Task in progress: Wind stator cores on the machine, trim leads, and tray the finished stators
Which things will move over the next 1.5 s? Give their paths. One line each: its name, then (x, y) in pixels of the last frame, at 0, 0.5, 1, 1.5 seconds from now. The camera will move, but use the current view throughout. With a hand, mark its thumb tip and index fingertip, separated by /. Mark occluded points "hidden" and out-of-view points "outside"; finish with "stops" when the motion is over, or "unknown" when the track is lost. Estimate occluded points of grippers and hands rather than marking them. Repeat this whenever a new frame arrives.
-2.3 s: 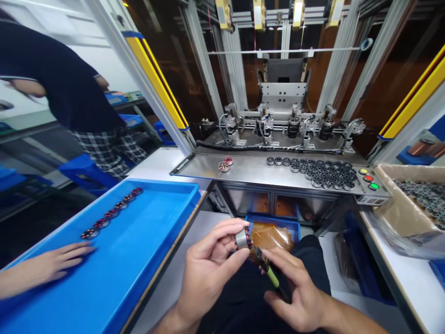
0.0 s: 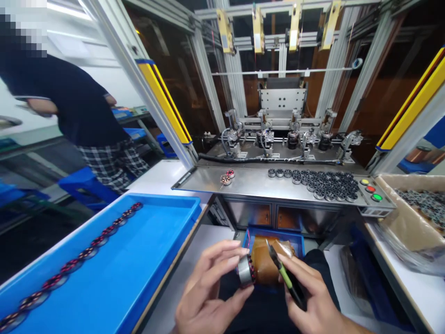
red-wound stator: (246, 269) (237, 267) (236, 271) (234, 270)
green-handled wire cutters: (284, 272) (283, 301) (271, 304) (267, 300)
left hand: (244, 284)/(240, 264) (234, 277)/(240, 265) (230, 279)/(230, 264) (229, 281)/(227, 264)
right hand: (292, 294)/(278, 257) outside/(270, 281) outside/(257, 289) outside/(255, 284)

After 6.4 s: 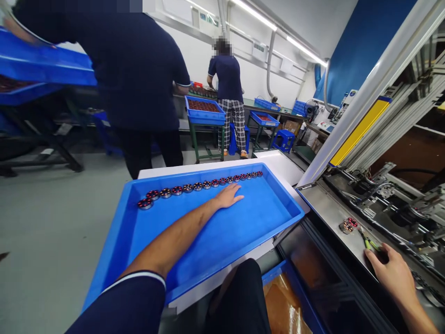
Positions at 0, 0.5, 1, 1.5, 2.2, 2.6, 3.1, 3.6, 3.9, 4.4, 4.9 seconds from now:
green-handled wire cutters: (372, 246) (371, 246) (371, 245) (368, 246) (368, 245) (366, 244) (384, 252) (381, 260) stops
copper-wound stator: (346, 226) (346, 226) (346, 226) (346, 226) (346, 226) (342, 223) (357, 244) outside outside outside outside
left hand: (241, 197)/(242, 189) (232, 199)/(234, 190) (222, 208)/(224, 197) (229, 202)/(230, 193) (321, 213)/(319, 202) (348, 227)/(346, 219) (354, 250)/(351, 221) outside outside outside outside
right hand: (365, 247)/(378, 245) (365, 247)/(375, 242) (365, 246)/(376, 242) (365, 248)/(375, 244) (366, 249)/(374, 244) (363, 248)/(371, 241) (378, 256)/(383, 244) outside unknown

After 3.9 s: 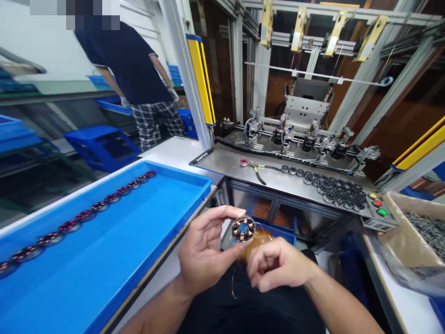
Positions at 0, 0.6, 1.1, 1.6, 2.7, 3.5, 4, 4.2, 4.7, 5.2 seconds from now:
copper-wound stator: (243, 229) (247, 221) (259, 242) (260, 227) (244, 238) (251, 240) (243, 236) (245, 234) (248, 239) (254, 238)
left hand: (244, 239)/(225, 210) (249, 232)/(233, 200) (264, 256)/(249, 214) (264, 240)/(262, 214) (253, 248)/(250, 220) (254, 246)/(255, 229) (249, 241)/(247, 223) (251, 239)/(248, 222) (256, 249)/(255, 224) (262, 251)/(262, 226)
right hand: (260, 294)/(253, 277) (254, 277)/(250, 267) (269, 247)/(273, 259) (267, 254)/(273, 264) unknown

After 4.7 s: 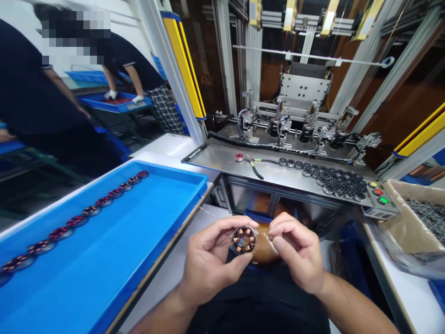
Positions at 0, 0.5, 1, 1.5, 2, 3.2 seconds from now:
copper-wound stator: (244, 240) (250, 240) (251, 244) (262, 245) (259, 241) (249, 230)
left hand: (253, 251)/(251, 224) (259, 253)/(258, 226) (261, 259)/(261, 228) (269, 264)/(277, 241) (266, 251)/(256, 224) (226, 250)/(234, 242)
right hand: (271, 239)/(265, 240) (269, 249)/(264, 249) (268, 269)/(269, 238) (267, 280)/(263, 267) (282, 251)/(282, 244) (268, 217)/(268, 232)

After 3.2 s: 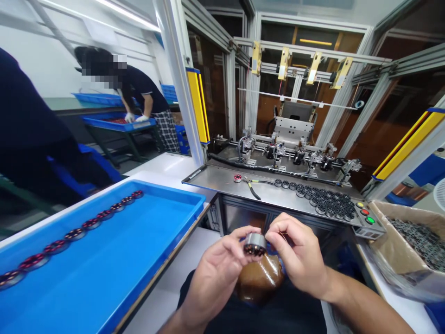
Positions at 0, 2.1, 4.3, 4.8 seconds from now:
copper-wound stator: (254, 245) (242, 272) (251, 266) (247, 275)
left hand: (237, 262)/(243, 255) (205, 267)/(234, 245) (244, 278)/(259, 266) (221, 257)/(253, 266)

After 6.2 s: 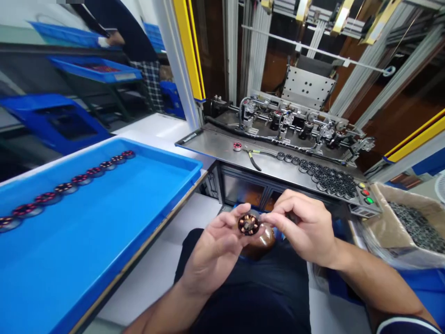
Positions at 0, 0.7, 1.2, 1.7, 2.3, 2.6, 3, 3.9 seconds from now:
copper-wound stator: (249, 225) (260, 223) (251, 215) (260, 227) (269, 227) (268, 227) (264, 230) (257, 234)
left hand: (236, 237)/(233, 224) (260, 242)/(258, 213) (252, 229)/(248, 197) (254, 238)/(264, 214) (261, 238)/(252, 198) (265, 241)/(269, 217) (262, 244)/(267, 218) (262, 251)/(259, 226)
right hand: (266, 213)/(274, 227) (268, 214)/(276, 223) (256, 233)/(259, 244) (283, 217)/(269, 220) (271, 238)/(271, 234) (273, 240)/(270, 233) (275, 246)/(282, 225) (264, 238)/(266, 247)

